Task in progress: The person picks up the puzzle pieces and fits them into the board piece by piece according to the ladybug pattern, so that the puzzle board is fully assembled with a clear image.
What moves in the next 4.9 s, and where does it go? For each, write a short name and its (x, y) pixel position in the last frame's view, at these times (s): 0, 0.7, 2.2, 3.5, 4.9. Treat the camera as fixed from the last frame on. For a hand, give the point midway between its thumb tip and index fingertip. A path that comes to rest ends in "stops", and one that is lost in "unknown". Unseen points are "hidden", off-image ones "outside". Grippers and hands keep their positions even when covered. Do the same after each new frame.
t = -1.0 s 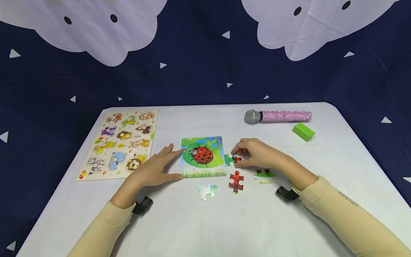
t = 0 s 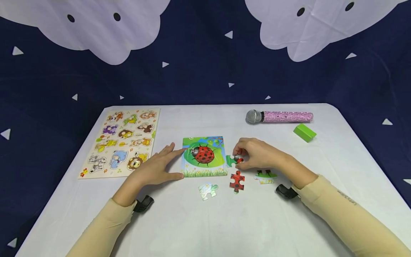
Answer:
green ladybug-head puzzle piece: (234, 160) (236, 153) (207, 151) (195, 155) (194, 154)
right hand: (237, 163) (237, 156) (207, 152) (192, 158) (191, 158)

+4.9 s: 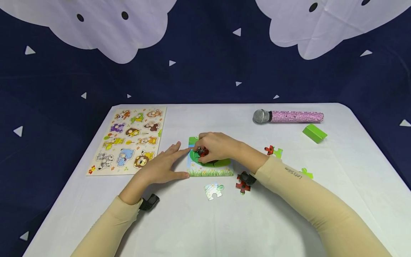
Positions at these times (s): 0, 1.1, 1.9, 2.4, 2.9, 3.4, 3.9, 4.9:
right hand: (197, 157) (196, 156) (216, 144) (236, 139) (249, 145) (246, 162) (243, 180) (242, 179)

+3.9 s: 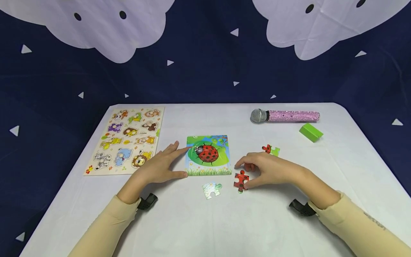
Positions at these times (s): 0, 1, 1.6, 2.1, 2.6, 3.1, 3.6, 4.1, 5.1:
red spotted puzzle piece: (241, 181) (239, 177) (240, 166) (240, 161) (240, 161) (240, 161) (240, 162) (240, 162) (229, 157)
right hand: (241, 179) (240, 178) (240, 168) (241, 163) (242, 162) (242, 162) (243, 162) (242, 163) (232, 158)

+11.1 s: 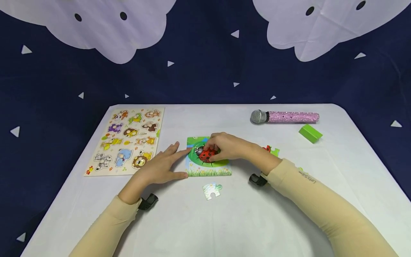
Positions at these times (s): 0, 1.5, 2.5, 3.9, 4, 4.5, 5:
red and lime-green puzzle piece: (272, 151) (272, 151) (272, 151) (271, 152) (270, 151) (253, 148) (234, 147)
right hand: (207, 157) (253, 141) (272, 153) (272, 154) (271, 154) (256, 150) (236, 149)

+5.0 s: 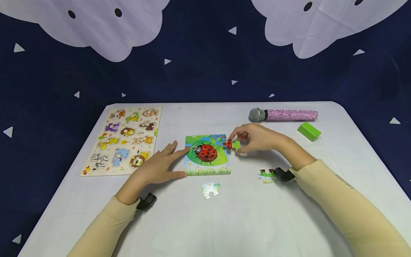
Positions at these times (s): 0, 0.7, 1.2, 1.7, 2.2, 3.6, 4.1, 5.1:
red and lime-green puzzle piece: (232, 145) (219, 149) stops
right hand: (235, 147) (222, 151) (221, 154) (219, 155) (219, 156) (219, 156) (217, 157) (215, 193)

